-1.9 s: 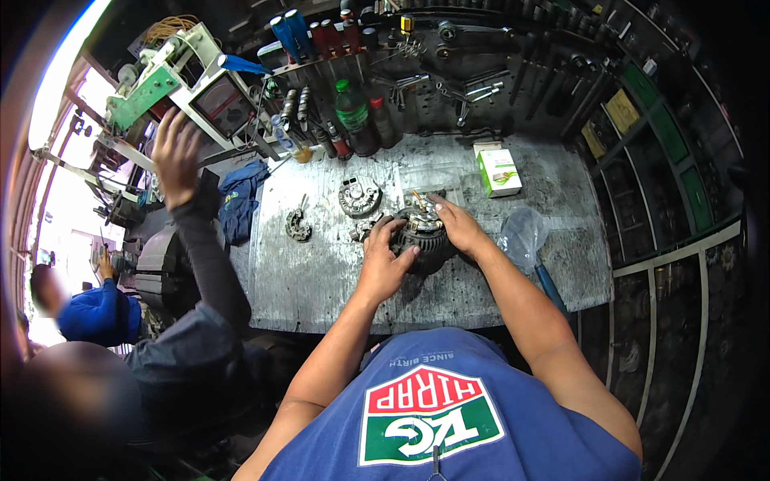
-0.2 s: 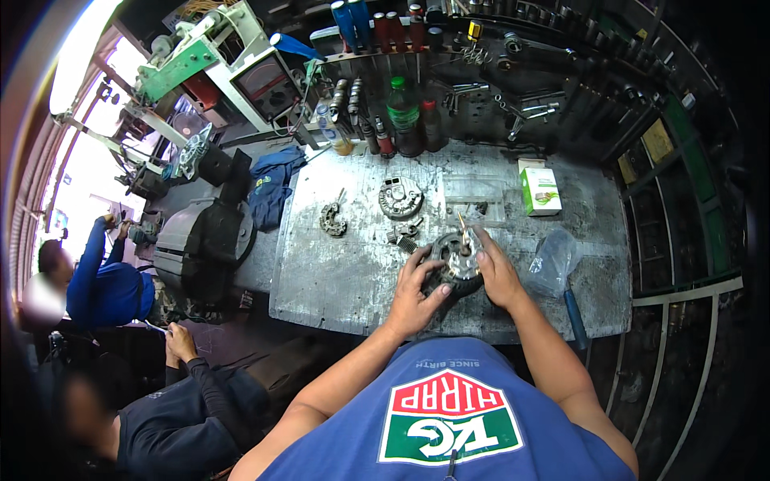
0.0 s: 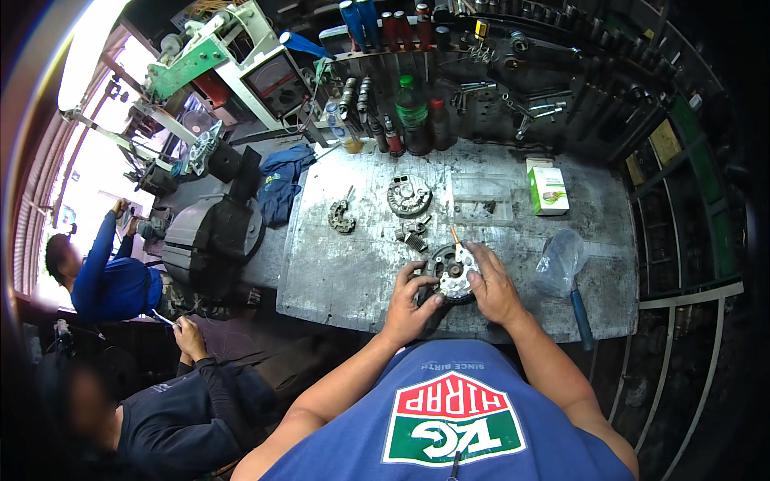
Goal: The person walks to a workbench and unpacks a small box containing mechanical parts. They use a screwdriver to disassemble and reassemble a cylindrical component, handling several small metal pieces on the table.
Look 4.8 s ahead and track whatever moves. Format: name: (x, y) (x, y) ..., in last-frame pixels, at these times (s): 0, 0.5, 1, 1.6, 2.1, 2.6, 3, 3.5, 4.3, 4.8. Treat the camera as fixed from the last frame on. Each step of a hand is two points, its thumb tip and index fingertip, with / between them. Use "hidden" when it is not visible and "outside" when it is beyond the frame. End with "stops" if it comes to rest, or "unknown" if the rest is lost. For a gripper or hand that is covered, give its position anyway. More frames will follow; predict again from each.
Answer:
left hand: (443, 297)/(437, 279) (445, 283)/(423, 250) (445, 277)/(425, 249) (445, 274)/(429, 249) (456, 250)/(444, 241) (452, 259)/(443, 239) (439, 277)/(427, 247) (440, 284)/(430, 249) (450, 282)/(436, 246) (432, 300)/(417, 249)
right hand: (472, 271)/(472, 242) (463, 276)/(484, 247) (463, 270)/(477, 248) (463, 256)/(471, 249) (476, 260)/(467, 256) (468, 266)/(475, 254) (452, 284)/(476, 257) (461, 276)/(474, 256) (461, 264)/(470, 248) (476, 265)/(478, 253)

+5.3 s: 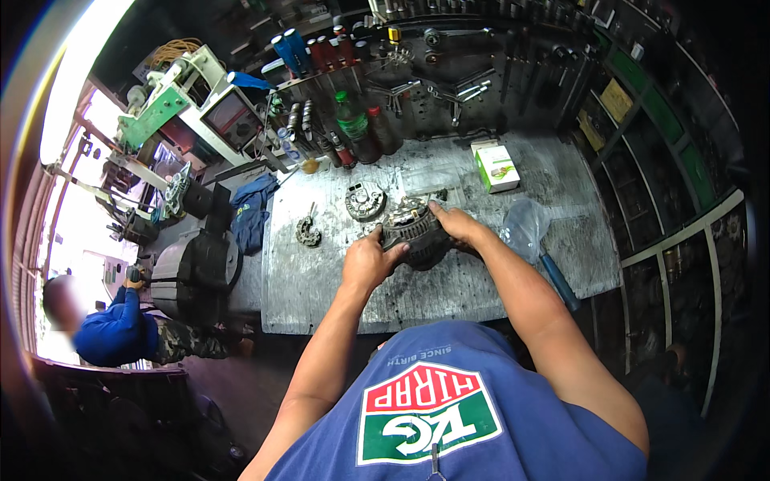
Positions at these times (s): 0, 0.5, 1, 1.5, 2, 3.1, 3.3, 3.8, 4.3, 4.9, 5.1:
alternator with white rectifier plate: (416, 234) (417, 232) (417, 258) stops
blue-handled screwdriver: (265, 84) (265, 84) (265, 84) (265, 84) (265, 84) (265, 84) (265, 84) (254, 85) (308, 90) (491, 255) (489, 257)
left hand: (408, 248)/(377, 229) (408, 248)/(380, 229) (402, 292)/(380, 255) (395, 284)/(371, 252) (407, 265)/(383, 241) (393, 253)/(387, 247) (382, 272)/(373, 261) (330, 317)/(322, 309) (331, 301)/(327, 288) (416, 208)/(421, 208) (420, 209)/(425, 209)
right hand: (428, 201)/(442, 230) (430, 203)/(443, 225) (443, 254)/(441, 248) (443, 258)/(441, 254) (417, 256)/(442, 240) (449, 199)/(446, 187) (387, 127)/(382, 111) (253, 85)/(239, 70) (295, 71)/(286, 44) (497, 259)/(508, 243) (500, 264)/(509, 248)

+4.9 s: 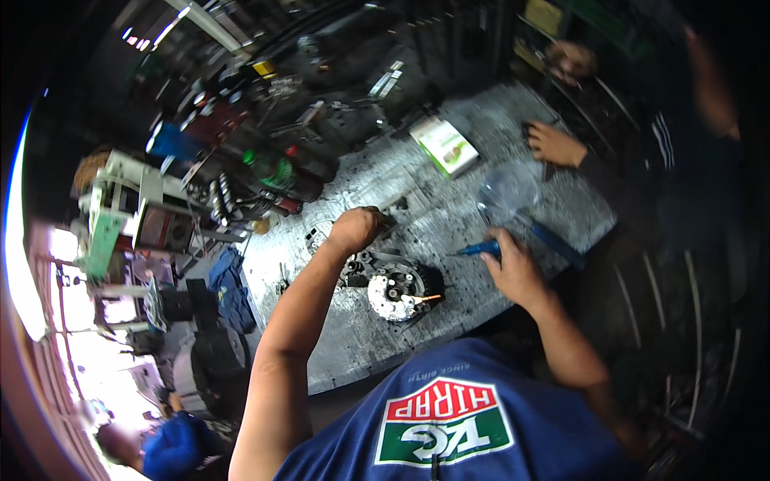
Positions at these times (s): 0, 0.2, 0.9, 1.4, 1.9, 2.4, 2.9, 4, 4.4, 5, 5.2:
blue-handled screwdriver: (476, 249) (476, 251) (464, 278) (475, 296) (494, 296) (479, 315) (467, 312) (468, 290) stops
left hand: (380, 226)/(386, 221) (385, 223)/(390, 219) (378, 270)/(377, 266) (421, 325)/(418, 314) (442, 332)/(440, 325) (425, 307)/(427, 303) (423, 310)/(421, 295) (420, 296)/(407, 274) stops
right hand: (484, 255)/(490, 235) (488, 259)/(493, 239) (500, 275)/(504, 261) (510, 287)/(512, 267) (527, 288)/(528, 267) (502, 326)/(496, 313) (486, 327)/(483, 312) (494, 298)/(494, 286) (496, 299)/(497, 280) (505, 288)/(502, 277) (498, 287)/(498, 277)

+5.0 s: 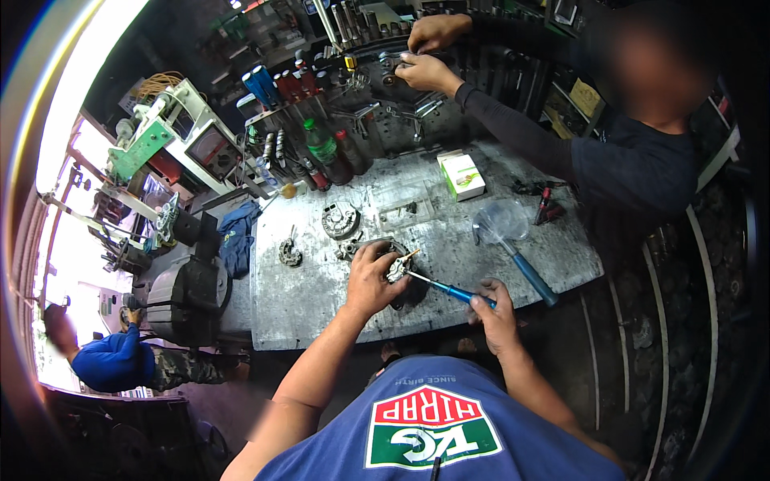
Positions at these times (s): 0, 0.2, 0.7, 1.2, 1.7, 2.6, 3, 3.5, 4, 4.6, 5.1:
blue-handled screwdriver: (449, 290) (448, 291) (447, 292) (438, 300) (445, 293) (443, 290) (440, 295) (437, 291) (468, 289) (476, 294) (476, 286)
left hand: (405, 278)/(398, 255) (405, 277)/(398, 254) (404, 279)/(398, 257) (404, 281)/(398, 257) (407, 280)/(399, 257) (404, 279)/(399, 258) (403, 280)/(398, 259) (405, 281)/(400, 260) (404, 282)/(391, 251) (401, 226)/(405, 226) (355, 228)/(351, 224)
right hand: (477, 294)/(478, 287) (472, 294)/(474, 288) (466, 304)/(470, 299) (449, 314)/(453, 307) (456, 306)/(463, 300) (456, 305)/(458, 294) (450, 308)/(445, 290) (448, 300)/(439, 285) (464, 302)/(464, 286) (475, 305)/(480, 301) (475, 299)/(480, 287)

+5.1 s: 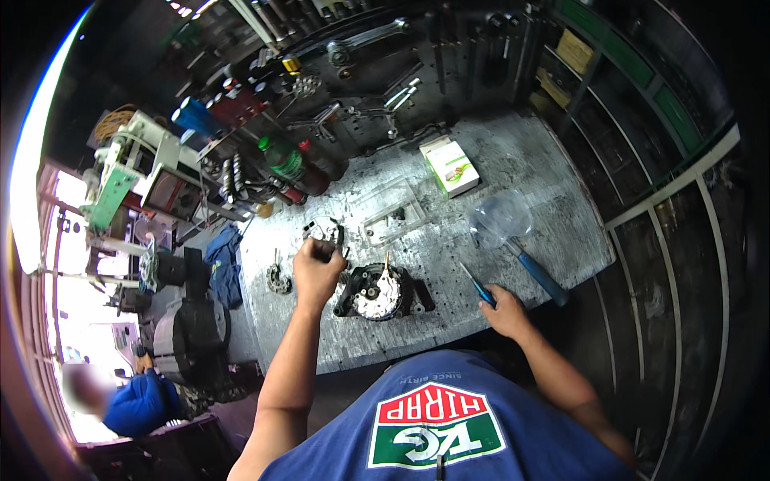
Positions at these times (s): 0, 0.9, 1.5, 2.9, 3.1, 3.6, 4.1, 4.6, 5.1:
blue-handled screwdriver: (480, 289) (445, 344) (449, 332) (443, 311) (444, 309) (441, 308) (445, 307) (440, 312) (444, 307)
left hand: (339, 250)/(334, 247) (401, 341)/(400, 335) (405, 310)/(409, 302) (397, 301)/(376, 271) (398, 302)/(377, 271) (400, 301)/(378, 271) (383, 290)/(367, 264) (384, 289)/(376, 267) (388, 287)/(375, 266)
right hand: (480, 303)/(484, 288) (466, 355)/(451, 335) (456, 345)/(451, 323) (454, 321)/(456, 303) (455, 316)/(466, 305) (453, 323)/(467, 309) (454, 321)/(467, 308) (448, 323)/(464, 311) (453, 315)/(467, 306)

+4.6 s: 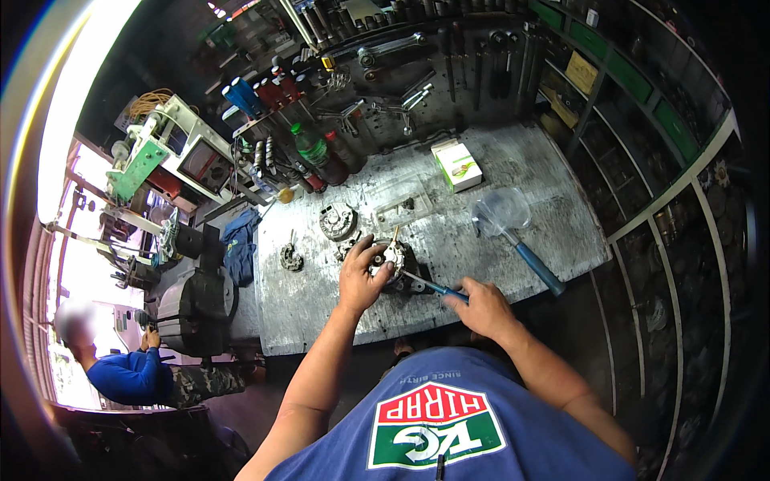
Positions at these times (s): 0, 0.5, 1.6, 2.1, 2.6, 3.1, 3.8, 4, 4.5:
blue-handled screwdriver: (440, 290) (444, 286) (454, 271) (452, 277) (444, 277) (440, 286) (474, 284) (499, 299) (491, 344)
left hand: (390, 266)/(384, 246) (394, 266)/(384, 247) (405, 260)/(393, 241) (404, 260)/(393, 242) (403, 265)/(389, 247) (397, 276)/(386, 256) (371, 254)/(366, 244) (366, 224)/(367, 217) (394, 212)/(392, 213)
right hand: (447, 301)/(463, 291) (453, 294)/(467, 287) (465, 280)/(472, 272) (458, 284)/(469, 289) (460, 286)/(463, 279) (452, 290)/(460, 293) (478, 295)/(485, 295) (497, 315)/(505, 313) (484, 355)/(493, 348)

